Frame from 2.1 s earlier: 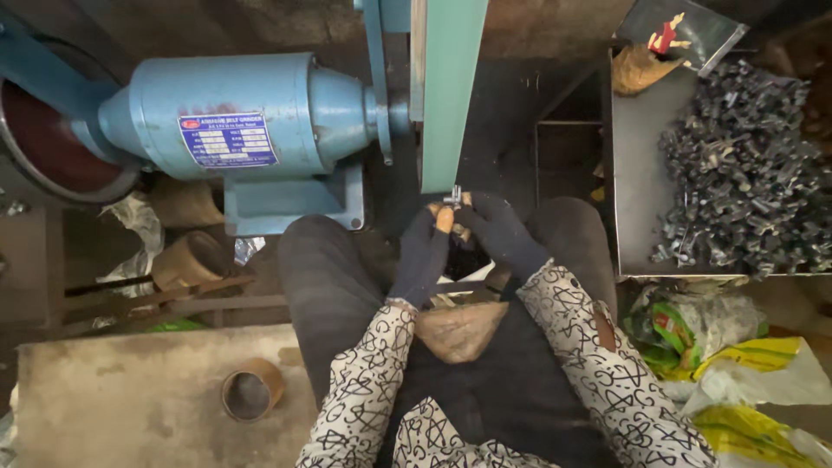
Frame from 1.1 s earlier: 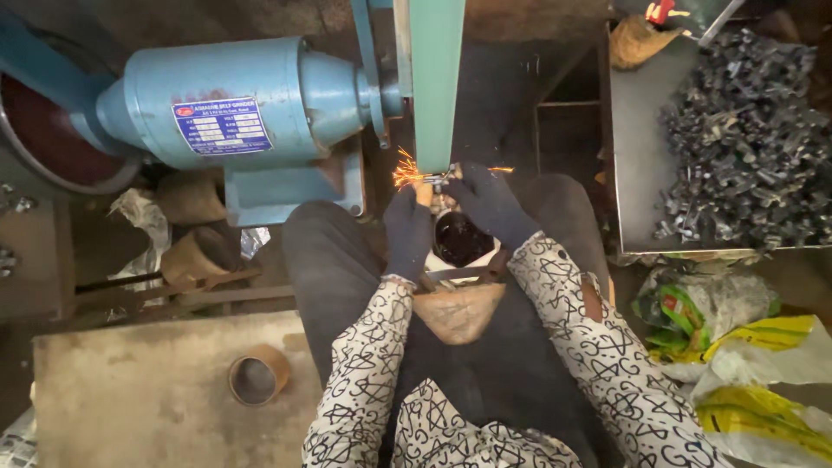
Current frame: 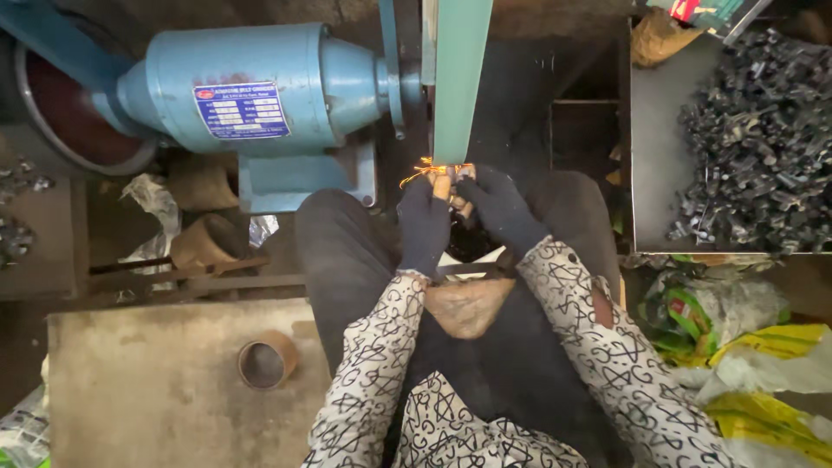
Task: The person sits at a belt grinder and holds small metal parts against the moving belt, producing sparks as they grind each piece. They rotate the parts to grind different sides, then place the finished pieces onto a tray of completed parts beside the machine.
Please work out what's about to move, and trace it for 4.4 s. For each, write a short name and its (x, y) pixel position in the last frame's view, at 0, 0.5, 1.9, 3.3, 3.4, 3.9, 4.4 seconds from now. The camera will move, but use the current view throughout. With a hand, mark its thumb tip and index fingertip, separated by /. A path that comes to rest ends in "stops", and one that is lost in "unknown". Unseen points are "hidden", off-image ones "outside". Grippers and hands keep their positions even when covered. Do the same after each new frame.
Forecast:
small metal part: hidden hidden (449, 208) (467, 176) (464, 176) (463, 195) (451, 178)
left hand: (444, 181)/(444, 184) (450, 186)/(450, 185) (436, 182)/(442, 183) (459, 193)/(459, 188) (457, 188)/(457, 191) (457, 192)/(463, 184) (439, 182)/(442, 186)
right hand: (460, 181)/(451, 188) (471, 179)/(465, 187) (461, 214)/(461, 201) (469, 187)/(459, 189) (468, 188)/(460, 192) (473, 201)/(472, 197) (464, 181)/(462, 175)

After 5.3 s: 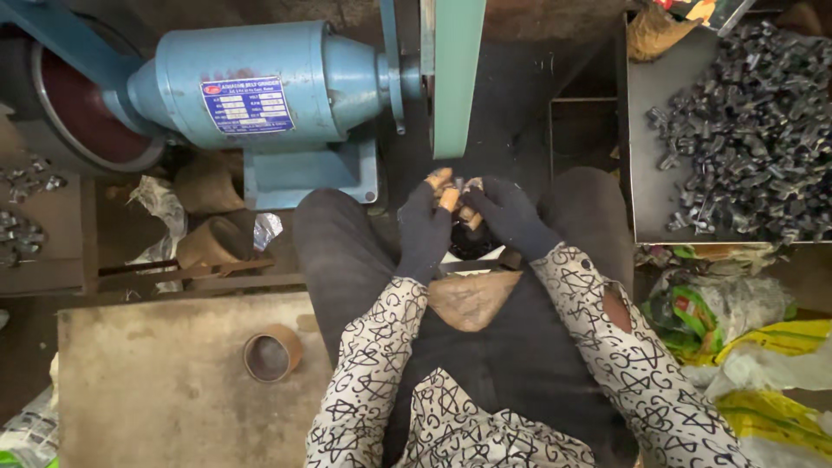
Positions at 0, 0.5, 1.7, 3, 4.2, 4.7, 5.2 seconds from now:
small metal part: (459, 192) (460, 172) hidden hidden hidden hidden hidden
small metal part: hidden hidden (450, 203) (465, 167) (470, 170) (465, 190) (458, 168)
left hand: (450, 192)/(446, 170) (449, 184)/(454, 185) (434, 189)/(445, 178) (461, 182)/(467, 188) (457, 181)/(461, 174) (452, 188)/(452, 175) (445, 173)/(444, 175)
right hand: (472, 188)/(466, 195) (471, 180)/(468, 187) (455, 228)/(457, 213) (471, 177)/(463, 179) (480, 172)/(479, 179) (473, 203)/(468, 183) (461, 174)/(459, 178)

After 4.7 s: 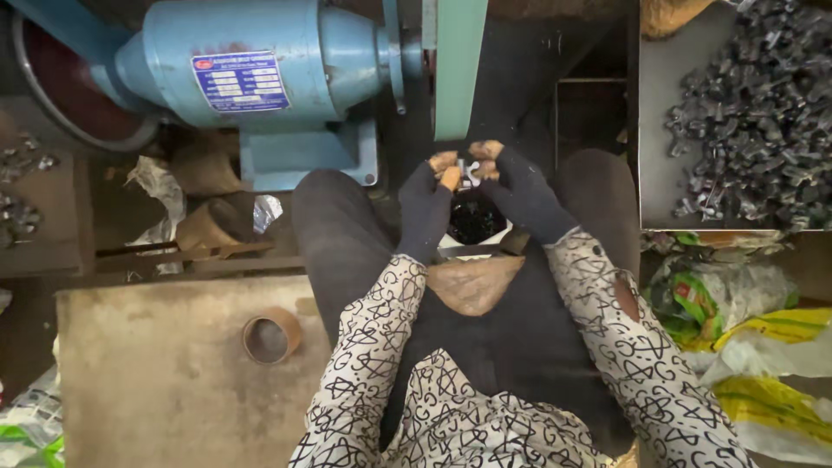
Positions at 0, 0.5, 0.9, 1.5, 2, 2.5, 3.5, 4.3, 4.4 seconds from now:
small metal part: (468, 173) (461, 150) (466, 153) hidden hidden hidden hidden hidden hidden
small metal part: hidden hidden hidden hidden (459, 190) (456, 156) (469, 152) stops
left hand: (454, 170)/(454, 157) (447, 155)/(447, 156) (451, 165)/(449, 157) (495, 200)/(491, 189) (447, 179)/(457, 169) (446, 168)/(454, 162) (459, 171)/(465, 169) (450, 169)/(450, 154) (459, 167)/(461, 156)
right hand: (476, 186)/(471, 165) (464, 155)/(462, 160) (477, 151)/(473, 149) (636, 92)/(648, 99) (461, 205)/(460, 206) (457, 172)/(457, 181) (472, 165)/(465, 162) (476, 160)/(476, 167) (483, 157)/(480, 162)

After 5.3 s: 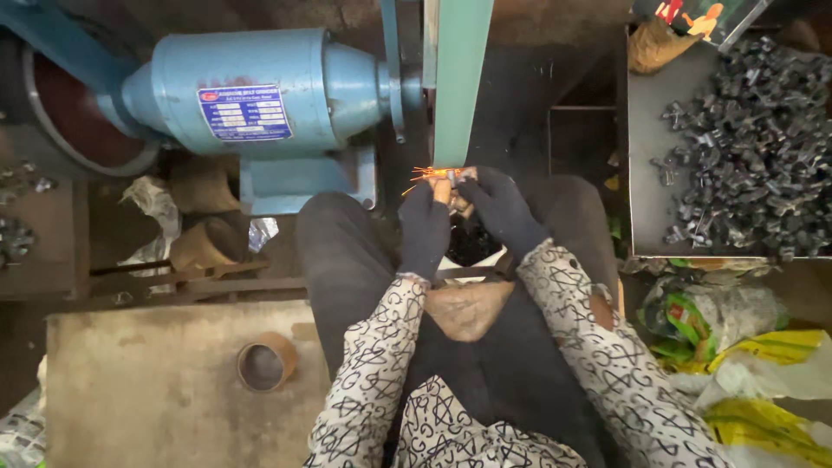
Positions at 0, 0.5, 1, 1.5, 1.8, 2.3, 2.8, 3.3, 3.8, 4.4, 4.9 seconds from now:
small metal part: hidden hidden hidden (472, 203) (454, 213) (456, 182) (465, 179) (465, 186) (452, 177) (474, 192) (456, 193)
left hand: (444, 184)/(442, 192) (449, 190)/(449, 189) (496, 243)/(488, 232) (454, 197)/(455, 186) (443, 201)/(453, 190) (446, 189)/(451, 187) (453, 193)/(454, 189) (458, 199)/(462, 192) (443, 183)/(449, 187) (467, 202)/(469, 192) (442, 198)/(442, 183)
right hand: (461, 184)/(455, 195) (475, 180)/(469, 180) (640, 123)/(653, 112) (465, 206)/(473, 190) (448, 235)/(446, 237) (456, 195)/(462, 208) (468, 193)/(457, 190) (473, 196)/(468, 195) (465, 180)/(466, 179) (490, 200)/(485, 183) (465, 196)/(459, 202)

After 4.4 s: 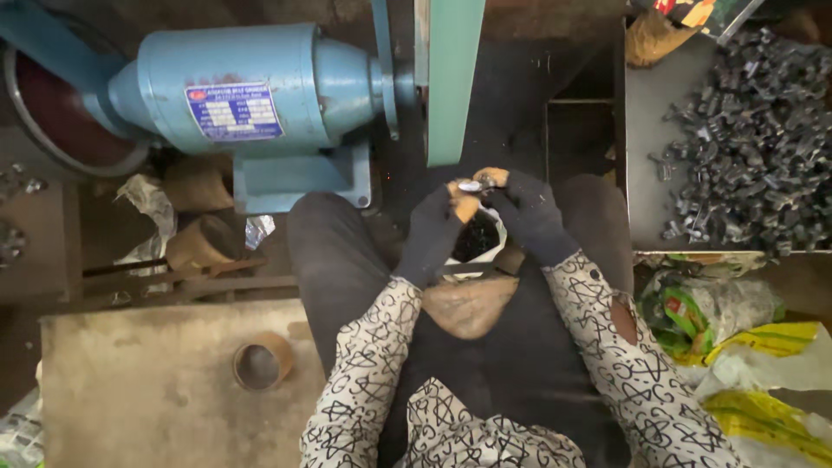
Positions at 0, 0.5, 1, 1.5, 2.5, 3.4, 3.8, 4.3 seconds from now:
small metal part: (471, 187) (452, 189) (461, 171) hidden hidden hidden hidden hidden
left hand: (464, 198)/(466, 187) (438, 194)/(438, 179) (447, 187)/(446, 182) (488, 256)/(476, 252) (438, 189)/(445, 183) (454, 194)/(460, 199) (450, 193)/(455, 183) (438, 183)/(437, 184)
right hand: (487, 196)/(482, 178) (462, 192)/(456, 198) (471, 177)/(464, 177) (656, 164)/(669, 150) (450, 194)/(445, 195) (463, 183)/(455, 188) (461, 202)/(460, 199) (459, 182)/(468, 188)

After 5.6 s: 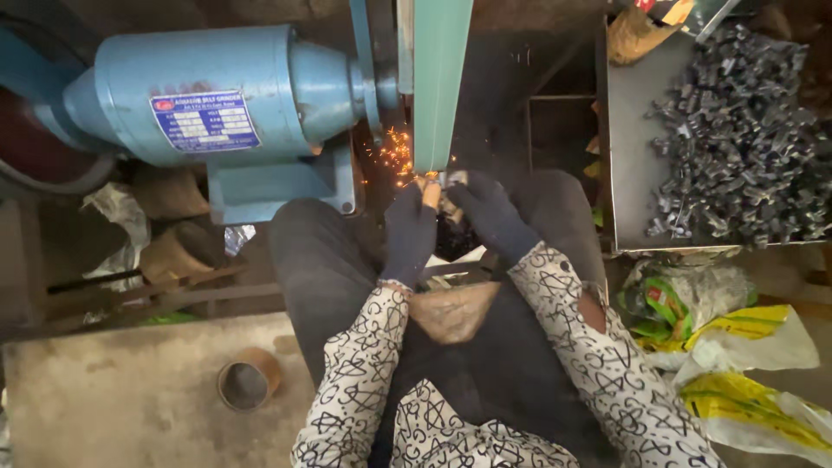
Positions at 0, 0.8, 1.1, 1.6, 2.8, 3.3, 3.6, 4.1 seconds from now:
small metal part: hidden hidden hidden (432, 180) (442, 188) (433, 175) (452, 177) (446, 202)
left hand: (431, 194)/(428, 197) (478, 225)/(469, 215) (417, 192)/(424, 183) (426, 191)/(434, 182) (439, 195)/(445, 188) (421, 182)/(426, 184) (444, 183)/(447, 184) (432, 200)/(431, 184)
right hand: (453, 185)/(444, 187) (602, 142)/(605, 144) (448, 215)/(451, 213) (439, 198)/(435, 200) (453, 194)/(449, 190) (446, 178)/(447, 175) (466, 180)/(459, 186) (452, 214)/(445, 213)

